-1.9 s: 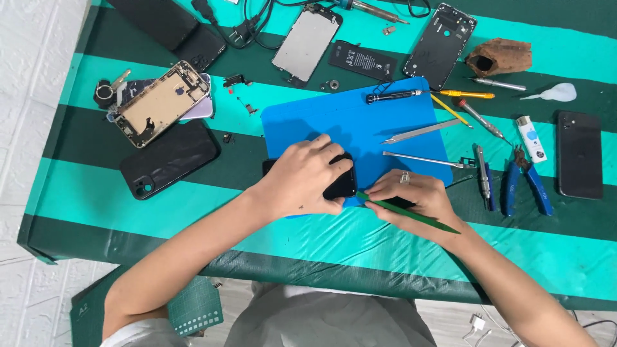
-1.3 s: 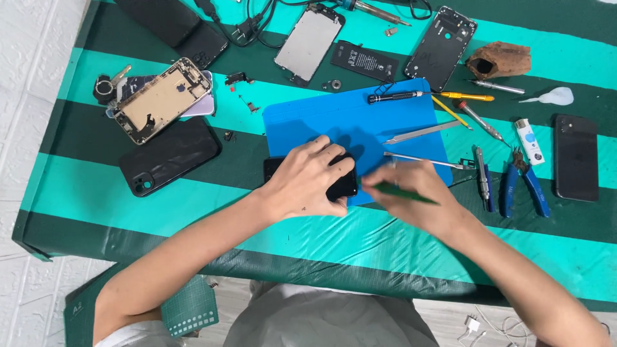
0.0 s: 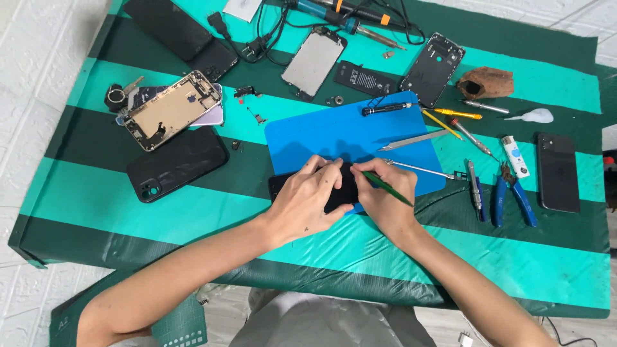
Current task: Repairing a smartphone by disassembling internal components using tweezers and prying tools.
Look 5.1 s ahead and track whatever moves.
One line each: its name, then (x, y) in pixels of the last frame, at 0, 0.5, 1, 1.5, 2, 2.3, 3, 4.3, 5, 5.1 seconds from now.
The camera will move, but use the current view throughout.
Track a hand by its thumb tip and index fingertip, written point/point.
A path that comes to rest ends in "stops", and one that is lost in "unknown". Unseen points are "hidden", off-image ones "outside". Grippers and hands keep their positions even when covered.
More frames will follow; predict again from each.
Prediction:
green plastic pry tool: (388, 188) (404, 173) (409, 181) (427, 171) (426, 171) (413, 196) (394, 229) (383, 213) (405, 208) (397, 208)
black smartphone body with screen and battery: (316, 188) (315, 186) (316, 177) (317, 178) (320, 171) (337, 158) (341, 157) (339, 158) (332, 156) (332, 157)
left hand: (345, 207)/(335, 188) (339, 213)/(343, 179) (334, 223)/(316, 151) (317, 223)/(340, 172) (306, 222)/(321, 137) (320, 203)/(340, 119) (338, 203)/(361, 122) (338, 203)/(361, 129) (324, 209)/(346, 120) (319, 213)/(339, 121)
right hand: (357, 166)/(352, 168) (362, 165)/(362, 163) (377, 179)/(370, 176) (388, 180)/(383, 176) (387, 180)/(383, 176) (375, 197)/(376, 195) (359, 211)/(363, 210) (362, 205)/(361, 216) (368, 208)/(368, 203) (362, 208)/(362, 202)

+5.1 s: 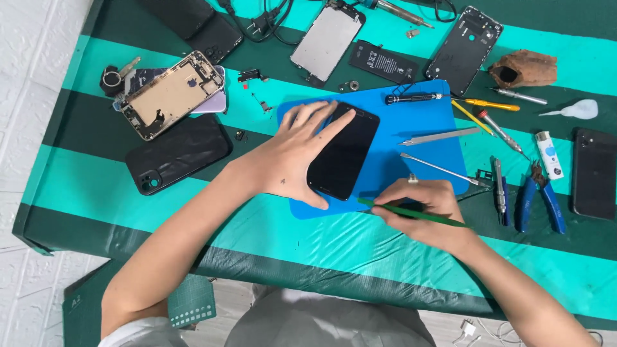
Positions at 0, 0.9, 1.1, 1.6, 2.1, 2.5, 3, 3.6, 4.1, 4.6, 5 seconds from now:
green plastic pry tool: (413, 213) (372, 231) (370, 230) (374, 241) (351, 208) (367, 246) (416, 210) (399, 172) (406, 174) (406, 176) (435, 168)
black smartphone body with screen and battery: (343, 152) (368, 166) (367, 165) (368, 165) (366, 162) (366, 167) (362, 168) (366, 173) (364, 173) (363, 177) (383, 161)
left hand: (326, 211)/(352, 113) (323, 182)/(342, 158) (321, 183)/(340, 159) (323, 183)/(340, 160) (326, 183)/(336, 155) (324, 194)/(341, 157) (328, 194)/(360, 127) (330, 193)/(364, 123) (323, 189)/(372, 123) (317, 192)/(367, 132) (343, 190)/(347, 85)
right hand: (373, 211)/(374, 204) (340, 205)/(337, 213) (336, 205)/(335, 210) (343, 211)/(341, 215) (340, 191)/(339, 210) (347, 221)/(339, 219) (381, 196)/(378, 178) (366, 194)/(361, 154) (369, 192)/(367, 153) (370, 205)/(368, 156) (387, 190)/(391, 147)

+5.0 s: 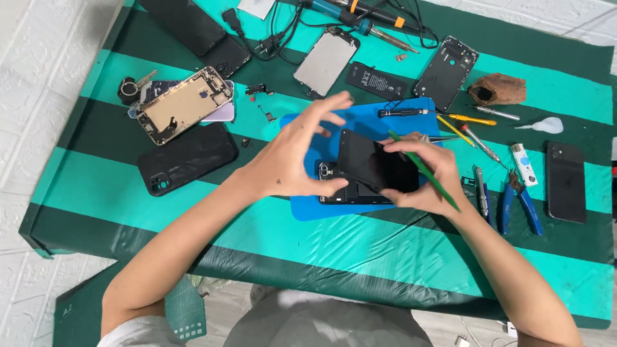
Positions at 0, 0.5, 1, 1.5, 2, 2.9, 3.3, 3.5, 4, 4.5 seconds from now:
green plastic pry tool: (424, 170) (430, 163) (451, 172) (471, 171) (457, 172) (420, 203) (415, 216) (450, 232) (463, 225) (437, 217)
black smartphone body with screen and battery: (378, 165) (378, 152) (409, 142) (442, 129) (414, 146) (326, 103) (318, 105) (319, 111) (344, 146) (351, 136)
dark phone back cover with grey inner panel: (355, 189) (366, 184) (376, 191) (376, 191) (376, 191) (376, 191) (354, 188) (372, 192) (426, 172) (399, 164)
left hand: (343, 188)/(347, 94) (377, 194)/(369, 148) (406, 179)/(390, 125) (415, 156)/(404, 114) (380, 167)/(384, 142) (310, 116)/(314, 104) (310, 118)/(313, 107) (309, 116)/(313, 107) (327, 137)/(329, 128) (322, 145)/(323, 130)
right hand: (382, 191)/(385, 152) (393, 176)/(392, 140) (428, 161)/(411, 126) (452, 148)/(435, 117) (429, 154)/(411, 128) (427, 197)/(399, 177) (386, 212)/(389, 187) (406, 221)/(415, 192) (413, 203)/(441, 178) (399, 193)/(415, 186)

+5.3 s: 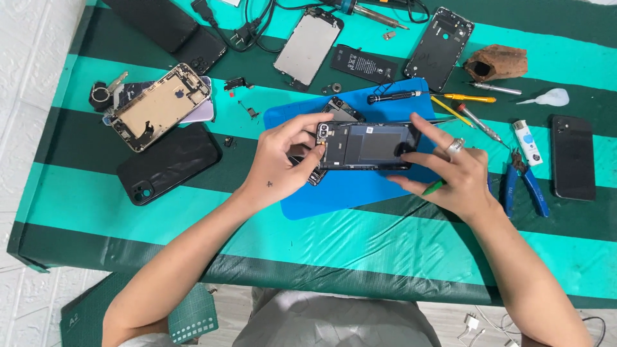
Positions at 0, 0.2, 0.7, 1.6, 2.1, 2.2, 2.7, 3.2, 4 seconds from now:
green plastic pry tool: (434, 187) (436, 183) (443, 172) (443, 174) (416, 170) (413, 171) (418, 189) (430, 166) (389, 146)
dark phone back cover with grey inner panel: (366, 146) (365, 138) (380, 149) (377, 141) (371, 139) (370, 140) (354, 146) (356, 164) (355, 181)
left hand: (318, 149)/(332, 117) (316, 148)/(329, 117) (326, 152)/(344, 139) (323, 149)/(328, 133) (321, 147)/(324, 115) (317, 146)/(322, 114) (309, 145)/(328, 116) (323, 146)/(329, 132) (334, 158)/(343, 148)
right hand: (398, 165)/(405, 160) (403, 160)/(406, 154) (414, 158)/(413, 166) (410, 170)/(412, 163) (404, 164)/(414, 168) (406, 162)/(420, 171) (394, 177)/(393, 172) (405, 166)/(412, 149) (419, 168)/(399, 144)

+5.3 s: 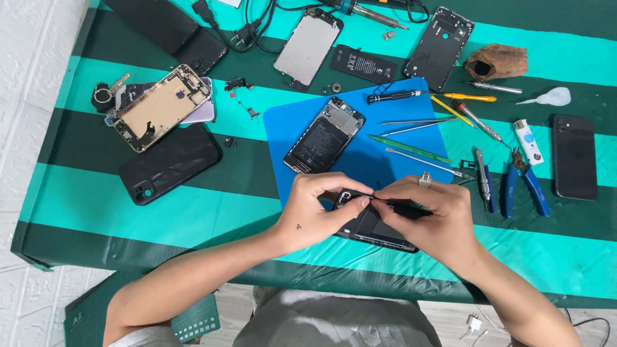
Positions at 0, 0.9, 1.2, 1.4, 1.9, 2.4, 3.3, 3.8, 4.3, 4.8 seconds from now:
dark phone back cover with grey inner panel: (378, 222) (368, 218) (361, 225) (367, 233) (361, 225) (335, 136) (273, 80) (246, 64) (272, 75) (321, 139)
tiny dark side button: hidden hidden hidden (382, 182) (382, 182) (382, 182) (386, 150) (299, 103) (306, 107) (306, 107)
left hand: (364, 198)/(374, 190) (362, 204)/(373, 202) (363, 215)/(369, 220) (370, 238)/(368, 231) (369, 220)/(369, 218) (296, 123)/(297, 124) (232, 82)/(235, 66) (201, 67)/(206, 56) (225, 72)/(227, 57) (291, 117)/(300, 105)
right hand: (377, 199)/(375, 202) (382, 206)/(383, 218) (378, 222)/(379, 225) (373, 245)/(382, 233) (376, 228)/(381, 218) (412, 181)/(408, 175) (400, 150)/(397, 146) (301, 100)/(304, 100) (328, 101)/(325, 102) (319, 118)/(312, 117)

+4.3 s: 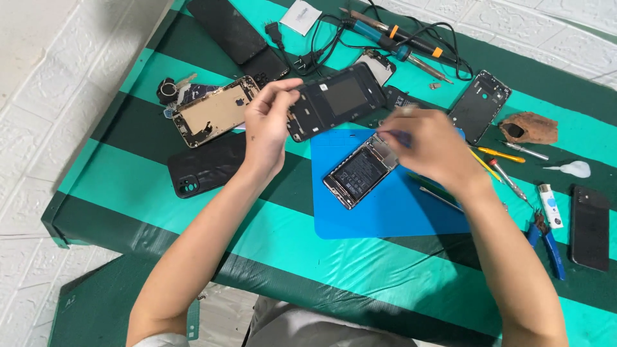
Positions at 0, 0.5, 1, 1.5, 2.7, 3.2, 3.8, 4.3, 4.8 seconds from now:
dark phone back cover with grey inner panel: (335, 102) (373, 169) (394, 184) (398, 192) (323, 90) (340, 94) (394, 154) (439, 201) (443, 208)
left hand: (293, 91)/(299, 79) (344, 143)/(355, 134) (378, 163)/(390, 147) (382, 170)/(395, 156) (286, 86)/(284, 70) (299, 91)/(303, 72) (345, 122)/(361, 110) (403, 206)/(410, 169) (418, 235)/(424, 158)
right hand: (382, 135)/(378, 135) (381, 149)/(375, 148) (410, 167)/(392, 163) (409, 174)/(398, 173) (369, 128)/(373, 129) (355, 133)/(355, 132) (456, 144)/(426, 146) (443, 225)/(451, 223) (429, 236)/(424, 223)

